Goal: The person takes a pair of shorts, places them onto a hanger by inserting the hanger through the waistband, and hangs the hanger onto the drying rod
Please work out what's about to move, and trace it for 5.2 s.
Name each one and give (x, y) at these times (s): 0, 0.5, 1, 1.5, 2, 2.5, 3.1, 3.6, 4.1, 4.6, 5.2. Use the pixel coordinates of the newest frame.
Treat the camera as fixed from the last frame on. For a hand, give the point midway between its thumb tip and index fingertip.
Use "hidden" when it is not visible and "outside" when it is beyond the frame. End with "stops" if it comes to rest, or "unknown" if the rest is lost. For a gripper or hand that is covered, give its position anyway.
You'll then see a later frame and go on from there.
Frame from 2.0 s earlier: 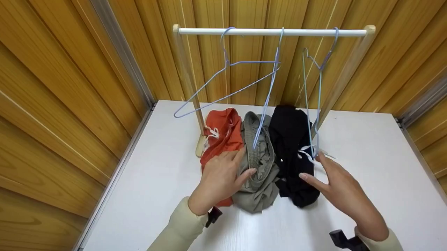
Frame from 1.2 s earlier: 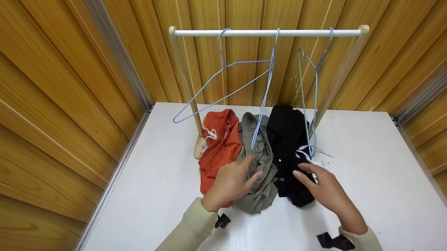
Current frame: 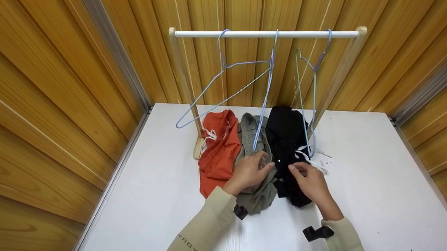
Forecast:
left hand: (275, 163) (280, 163) (283, 162) (288, 164) (289, 161) (287, 155) (280, 152) (274, 147) (269, 140) (263, 137) (254, 133)
right hand: (295, 167) (292, 167) (288, 171) (293, 172) (292, 169) (290, 171) (283, 183) (285, 188) (290, 194) (298, 196) (309, 194)

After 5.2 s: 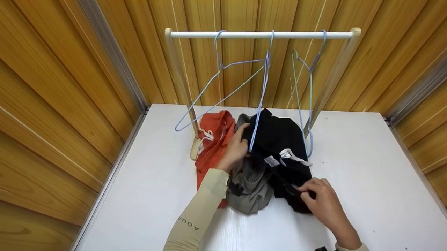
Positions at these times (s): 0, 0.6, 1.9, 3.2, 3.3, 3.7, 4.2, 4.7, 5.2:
left hand: (251, 134) (253, 146) (257, 149) (254, 148) (255, 148) (254, 148) (253, 144) (259, 146) (258, 147)
right hand: (305, 194) (307, 195) (314, 190) (313, 175) (314, 175) (316, 174) (315, 175) (311, 176) (306, 180)

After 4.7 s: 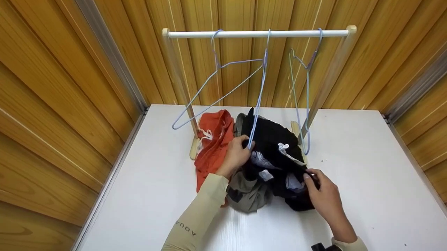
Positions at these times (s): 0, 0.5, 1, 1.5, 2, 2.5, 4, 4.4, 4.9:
blue wire hanger: (301, 98) (301, 98) (301, 98) (301, 98) (301, 98) (301, 97) (304, 95) (311, 93) (313, 94)
right hand: (309, 174) (305, 178) (308, 164) (310, 148) (307, 136) (308, 131) (316, 128) (320, 129) (324, 134)

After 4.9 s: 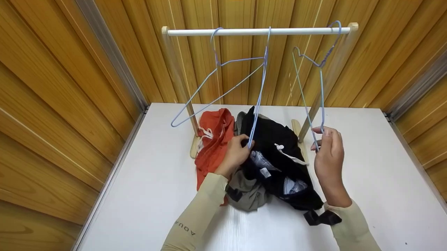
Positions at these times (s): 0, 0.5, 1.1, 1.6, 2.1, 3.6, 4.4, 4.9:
blue wire hanger: (314, 93) (317, 94) (318, 101) (313, 111) (309, 118) (301, 137) (301, 144) (303, 151)
left hand: (257, 144) (257, 144) (257, 144) (256, 144) (252, 142) (242, 139) stops
right hand: (325, 132) (330, 135) (335, 144) (336, 150) (339, 156) (347, 171) (360, 176) (369, 180)

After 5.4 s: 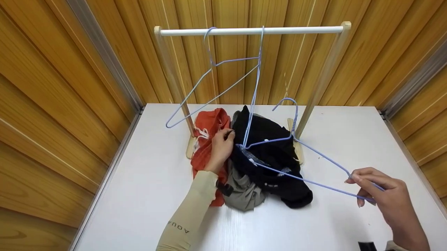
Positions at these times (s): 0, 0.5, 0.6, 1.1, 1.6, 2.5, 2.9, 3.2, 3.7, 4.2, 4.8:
blue wire hanger: (293, 157) (289, 158) (288, 158) (282, 157) (278, 157) (274, 159) (272, 160) (271, 160) stops
left hand: (237, 134) (241, 135) (242, 135) (247, 136) (251, 137) (256, 139) (259, 140) (262, 141) (266, 142) (266, 141) (273, 143)
right hand: (358, 183) (350, 182) (349, 182) (341, 180) (334, 181) (325, 186) (321, 187) (317, 188) (312, 190) stops

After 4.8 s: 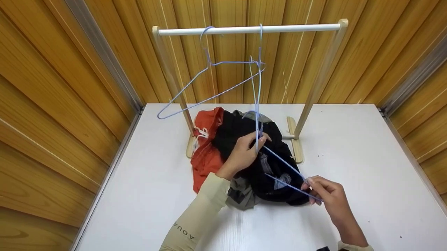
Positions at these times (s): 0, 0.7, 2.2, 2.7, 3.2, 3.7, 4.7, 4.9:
black shorts with white drawstring: (265, 158) (266, 158) (265, 158) (269, 159) (271, 160) (274, 161) stops
right hand: (311, 186) (324, 174) (307, 180) (317, 177) (330, 175) (339, 173) (345, 167) (343, 165)

